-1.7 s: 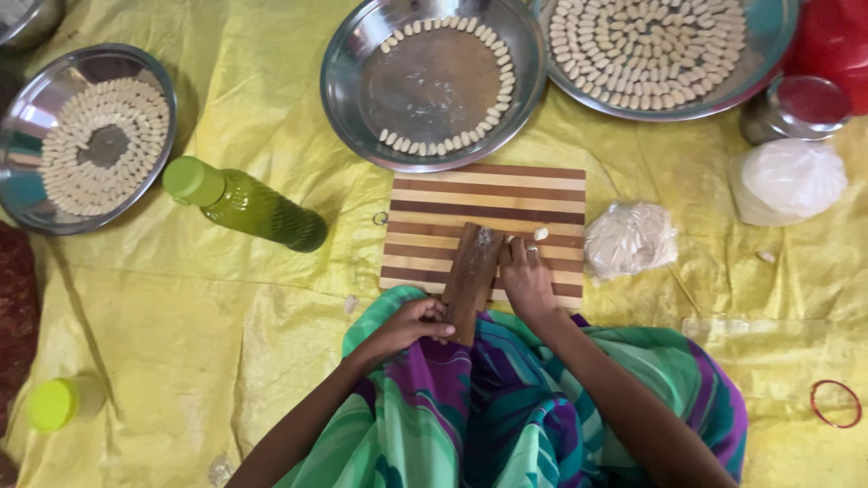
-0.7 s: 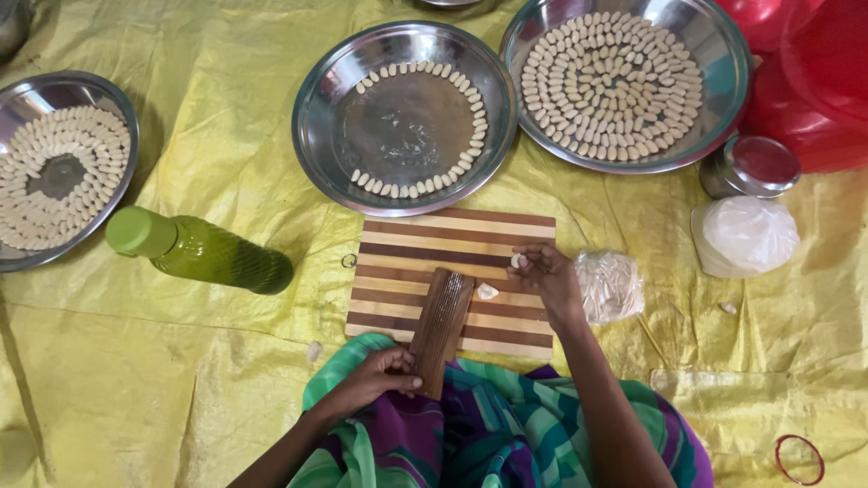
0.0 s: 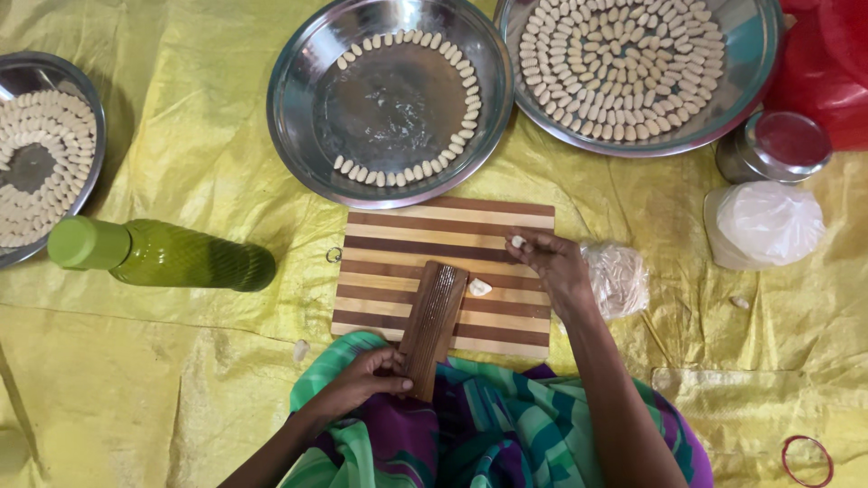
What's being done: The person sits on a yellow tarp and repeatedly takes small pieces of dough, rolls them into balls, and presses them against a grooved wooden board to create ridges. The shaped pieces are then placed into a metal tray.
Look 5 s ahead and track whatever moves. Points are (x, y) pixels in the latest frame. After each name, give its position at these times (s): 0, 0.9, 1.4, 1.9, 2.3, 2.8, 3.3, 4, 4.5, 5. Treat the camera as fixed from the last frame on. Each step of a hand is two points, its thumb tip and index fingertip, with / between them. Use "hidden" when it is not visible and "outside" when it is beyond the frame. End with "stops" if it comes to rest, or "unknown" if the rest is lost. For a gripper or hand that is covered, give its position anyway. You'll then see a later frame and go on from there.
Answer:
right hand: (524, 247)/(516, 233) (519, 244)/(520, 243) (517, 248)/(512, 241) (522, 247)/(519, 242) (517, 250)/(521, 246) (520, 249)/(515, 243) (516, 250)/(516, 248) (512, 254)/(514, 255) (513, 258)/(506, 245) (507, 258)/(504, 249)

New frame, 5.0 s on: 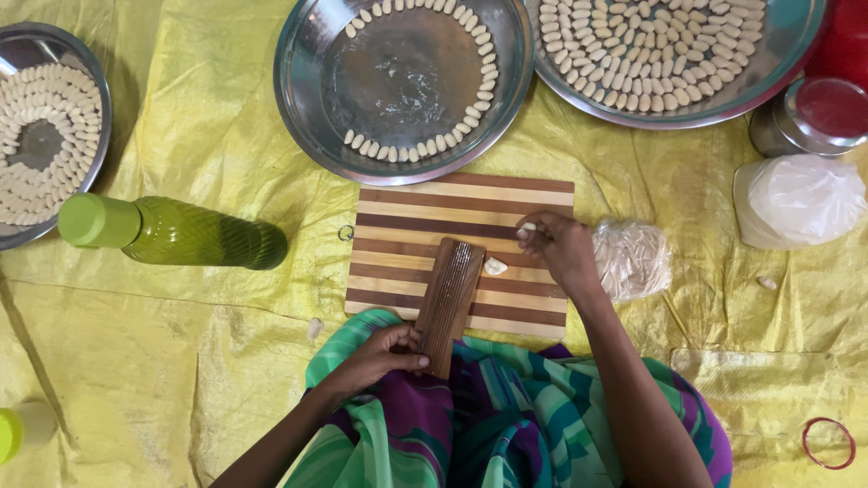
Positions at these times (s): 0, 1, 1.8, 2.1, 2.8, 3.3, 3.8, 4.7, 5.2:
grooved wooden board: (449, 306) (444, 318) (445, 317) (444, 316) (447, 318) (453, 318) (453, 324) (449, 330) (444, 331)
small dough piece: (528, 228) (447, 309) (450, 285) (450, 276) (454, 276) (459, 261) (385, 153) (353, 141) (350, 147)
left hand: (424, 360)/(426, 346) (425, 370)/(424, 356) (423, 370)/(417, 359) (420, 368)/(417, 358) (423, 371)/(424, 357) (425, 374)/(425, 361) (423, 381)/(421, 366) stops
right hand: (523, 232)/(521, 223) (443, 318)/(450, 306) (460, 277)/(466, 266) (464, 268)/(467, 257) (466, 273)/(469, 265) (469, 267)/(471, 254) (394, 155)/(391, 143) (355, 143)/(351, 140) (355, 142)/(351, 143)

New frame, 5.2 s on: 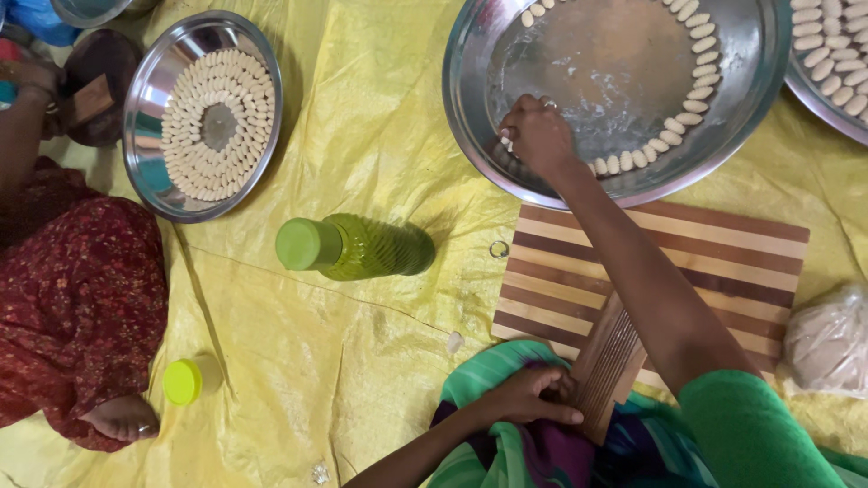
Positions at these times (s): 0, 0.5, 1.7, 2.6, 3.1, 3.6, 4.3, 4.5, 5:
grooved wooden board: (606, 363) (614, 354) (601, 334) (612, 332) (609, 331) (608, 332) (610, 337) stops
irregular dough lump: hidden hidden (740, 272) (739, 273) (752, 293) (747, 313) (758, 320) stops
small dough piece: hidden hidden hidden hidden hidden (766, 318) (762, 293) (763, 289) (756, 291)
left hand: (575, 421)/(575, 396) (577, 413)/(574, 394) (563, 389)/(561, 371) (577, 390)/(573, 376) (573, 387)/(570, 368) (569, 388)/(566, 371) (571, 395)/(567, 379) stops
right hand: (511, 132)/(506, 134) (551, 131)/(537, 102) (746, 285)/(758, 273) (741, 286)/(739, 280) (776, 314)/(756, 294) (727, 316)/(753, 304) (756, 291)/(757, 274) (759, 286)/(757, 274) (751, 292)/(745, 283)

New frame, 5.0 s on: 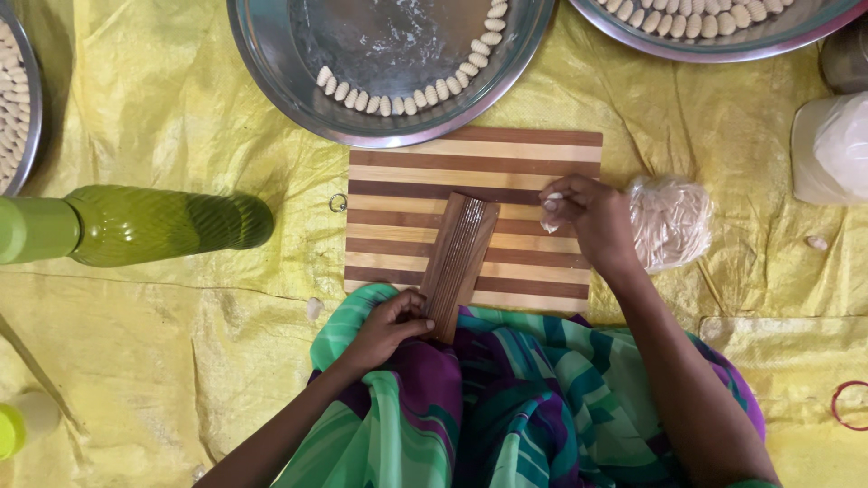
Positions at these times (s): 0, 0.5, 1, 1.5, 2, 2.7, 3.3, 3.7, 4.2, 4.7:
small dough piece: (553, 198) (557, 189) (560, 193) (565, 189) (551, 187) (596, 221) (574, 179) stops
right hand: (549, 200)/(545, 192) (555, 194)/(554, 196) (550, 197)/(558, 190) (563, 188)/(552, 178) (556, 184)/(543, 173) (591, 216)/(584, 214) (570, 185)/(569, 177) (560, 183)/(569, 178) (569, 180)/(559, 175) (562, 186)/(573, 173)

